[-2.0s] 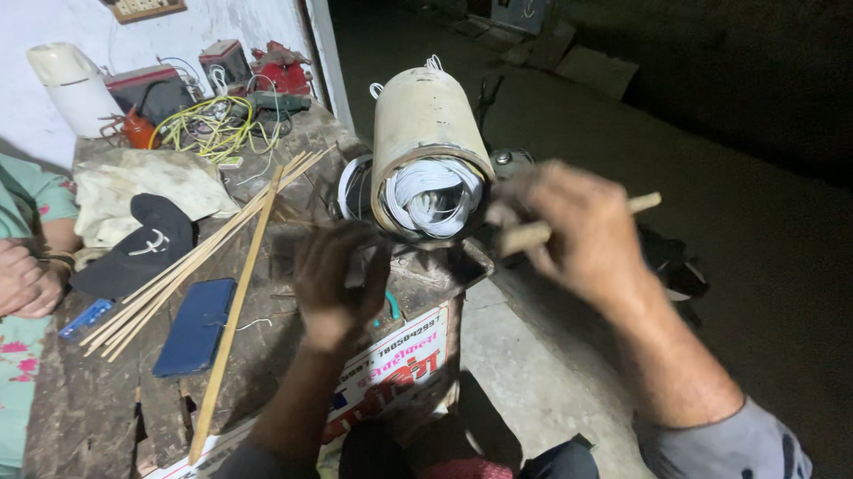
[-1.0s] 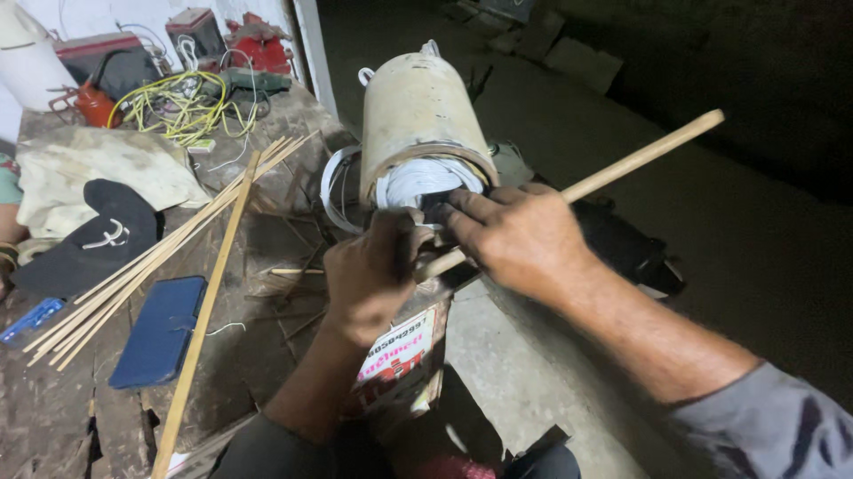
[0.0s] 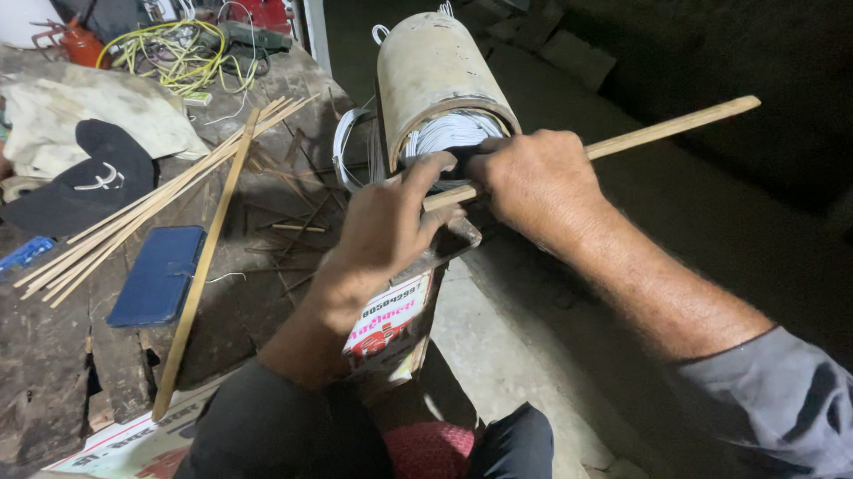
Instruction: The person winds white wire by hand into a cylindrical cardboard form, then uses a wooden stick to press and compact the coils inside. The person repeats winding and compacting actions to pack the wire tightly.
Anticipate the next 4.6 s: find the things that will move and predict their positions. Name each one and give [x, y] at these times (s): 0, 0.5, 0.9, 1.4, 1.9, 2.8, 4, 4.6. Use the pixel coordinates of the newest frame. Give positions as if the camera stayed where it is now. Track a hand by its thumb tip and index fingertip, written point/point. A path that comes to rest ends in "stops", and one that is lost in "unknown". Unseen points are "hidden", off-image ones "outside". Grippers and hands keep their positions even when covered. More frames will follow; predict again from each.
long wooden tamping stick: [593, 150] [588, 150] [563, 175] [600, 152] [545, 196] [293, 364] hidden hidden
left hand: [462, 209]/[453, 154] [452, 206]/[436, 166] [478, 216]/[444, 162] [447, 218]/[440, 179] [450, 210]/[447, 175] [361, 427]/[355, 413] [456, 222]/[422, 199] [464, 187]/[443, 168]
right hand: [489, 187]/[484, 180] [482, 182]/[490, 176] [491, 193]/[488, 175] [496, 185]/[499, 177] [481, 210]/[478, 179] outside [483, 171]/[505, 147] [476, 173]/[484, 158]

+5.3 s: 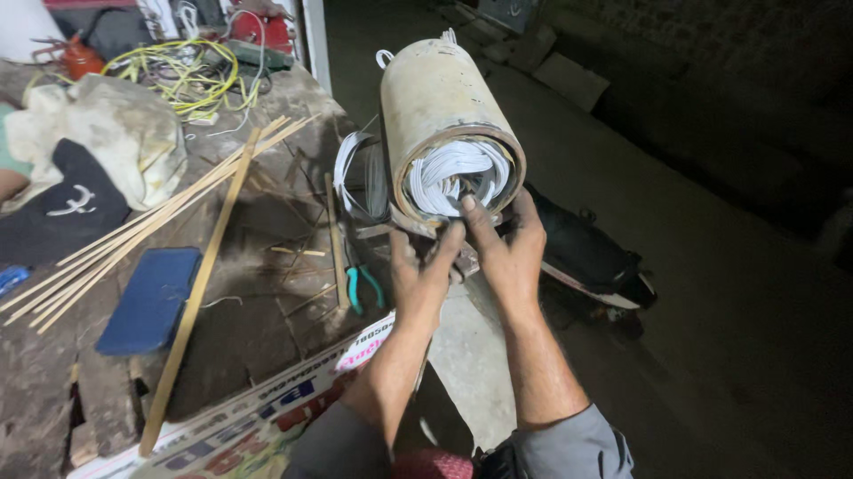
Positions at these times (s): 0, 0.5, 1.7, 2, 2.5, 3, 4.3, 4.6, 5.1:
beige cylinder with white wire windings: [448, 130] [455, 150] [461, 129] [459, 127] [448, 133] [437, 127] [448, 119] [447, 116] [445, 124]
hanging coil of white wire: [360, 176] [360, 176] [357, 239] [351, 241] [435, 306] [444, 291] [502, 269] stops
teal-handled pliers: [359, 277] [359, 277] [359, 277] [328, 290] [242, 298] stops
left hand: [459, 233]/[426, 210] [305, 261]/[290, 253] [432, 353]/[437, 330] [349, 339]/[366, 322] [268, 342]/[268, 323] [290, 250]/[283, 221] [433, 165]/[399, 94] [417, 180]/[401, 100] [326, 216]/[301, 167]
right hand: [469, 200]/[497, 180] [474, 350]/[477, 342] [503, 216]/[538, 181] [503, 194]/[502, 182] [530, 164]/[552, 126] [504, 228]/[514, 207] [424, 238]/[445, 182] [432, 243]/[436, 188] [519, 328]/[529, 283]

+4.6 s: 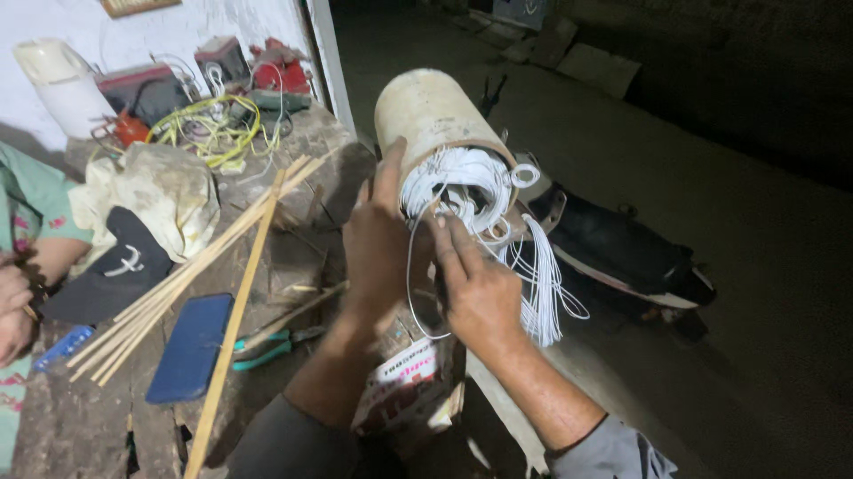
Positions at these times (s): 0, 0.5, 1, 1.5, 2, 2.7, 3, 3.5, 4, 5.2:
long wooden tamping stick: hidden hidden hidden [434, 173] [619, 403] [530, 265] [519, 273] [558, 334] [563, 282] [536, 327]
left hand: [421, 214]/[394, 141] [337, 258]/[310, 214] [295, 298]/[295, 281] [367, 395]/[357, 348] [345, 308]/[318, 278] [426, 234]/[388, 161] [440, 219]/[393, 155] [439, 222]/[386, 160] [429, 242]/[387, 170] [431, 247]/[384, 181]
right hand: [445, 273]/[442, 219] [539, 358]/[543, 311] [551, 404]/[555, 378] [471, 348]/[462, 328] outside/[607, 412] [488, 217]/[460, 207] [490, 203]/[456, 213] [584, 332]/[525, 294] [584, 253]/[523, 234] [531, 337]/[503, 298]

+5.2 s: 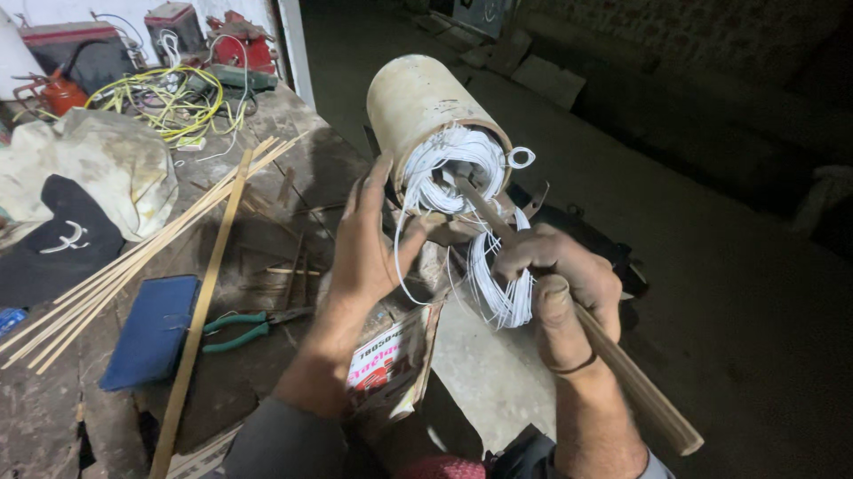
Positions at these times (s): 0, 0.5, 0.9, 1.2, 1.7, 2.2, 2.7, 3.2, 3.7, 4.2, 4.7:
long wooden tamping stick: [549, 282] [522, 294] [585, 293] [563, 286] [538, 282] [543, 263] [568, 296] [564, 260] [565, 244] [566, 260] [558, 257]
left hand: [426, 223]/[385, 155] [422, 215]/[383, 153] [398, 214]/[378, 148] [399, 213]/[392, 142] [405, 221]/[393, 150] [396, 216]/[378, 152] [419, 211]/[399, 138] [413, 181]/[378, 127] [409, 174]/[369, 128] [411, 174]/[368, 124] [408, 181]/[364, 125]
right hand: [552, 285]/[512, 261] [494, 269]/[473, 261] [667, 339]/[573, 305] [615, 311]/[527, 308] [595, 295]/[509, 303] [580, 255]/[510, 278] [616, 324]/[541, 327] [643, 271]/[562, 279] [626, 253]/[570, 260] [633, 271]/[572, 270] [626, 272]/[564, 268]

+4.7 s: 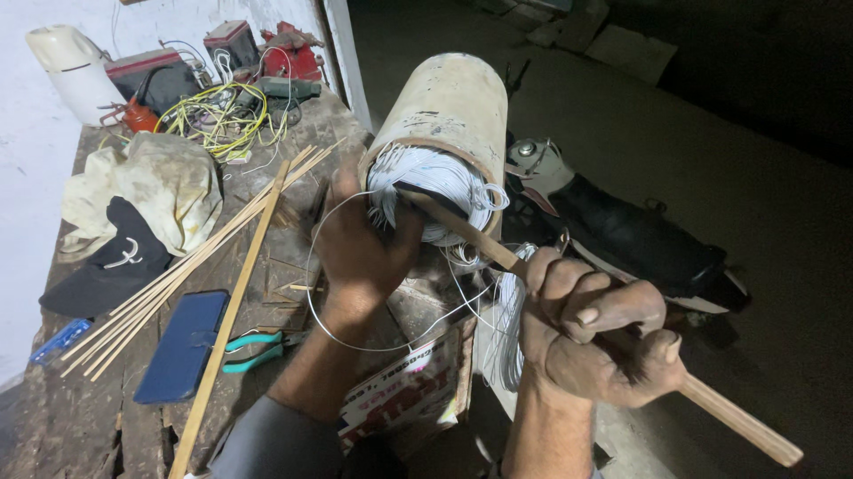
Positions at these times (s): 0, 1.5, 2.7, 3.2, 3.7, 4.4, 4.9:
long wooden tamping stick: [580, 309] outside outside outside outside [608, 333] [518, 259]
left hand: [409, 203]/[351, 145] [391, 248]/[385, 225] [434, 236]/[460, 195] [435, 240]/[456, 211] [431, 233]/[449, 217] [443, 244]/[448, 196] [441, 244]/[441, 218]
right hand: [676, 338]/[587, 324] outside outside outside outside [559, 339]/[551, 306] [461, 248]/[461, 213]

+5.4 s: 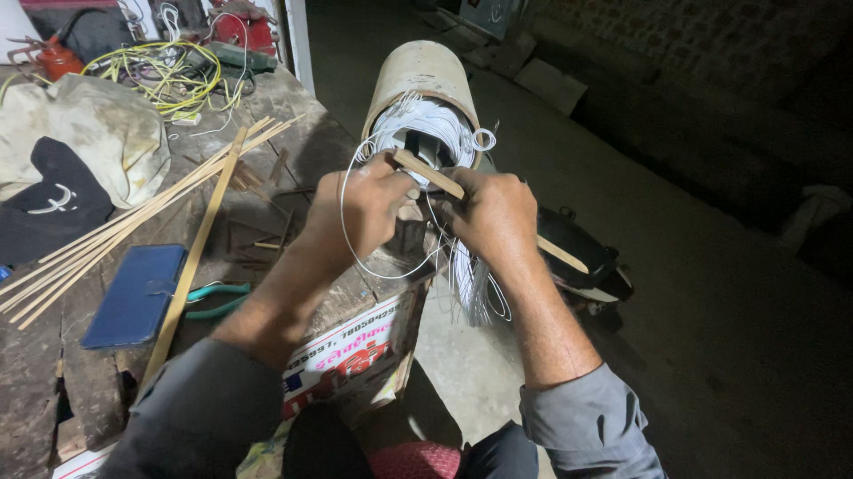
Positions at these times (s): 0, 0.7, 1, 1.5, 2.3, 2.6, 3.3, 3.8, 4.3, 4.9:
long wooden tamping stick: [490, 210] [489, 212] [484, 213] [483, 212] [476, 224] [476, 223] [580, 249] [658, 402] [421, 338] [355, 316]
left hand: [397, 200]/[415, 184] [398, 195]/[405, 194] [401, 188]/[400, 188] [387, 161]/[384, 154] [391, 194]/[390, 190] [391, 203]/[388, 202] [341, 192]/[324, 177] [312, 207]/[297, 196] [388, 203]/[363, 173] [385, 176]/[388, 178]
right hand: [436, 204]/[444, 185] [437, 206]/[443, 176] [444, 209]/[445, 168] [446, 207]/[446, 172] [437, 217]/[421, 173] [437, 217]/[423, 181] [524, 255]/[513, 234] [621, 350]/[597, 330] [399, 353]/[392, 331] [357, 289]/[350, 279]

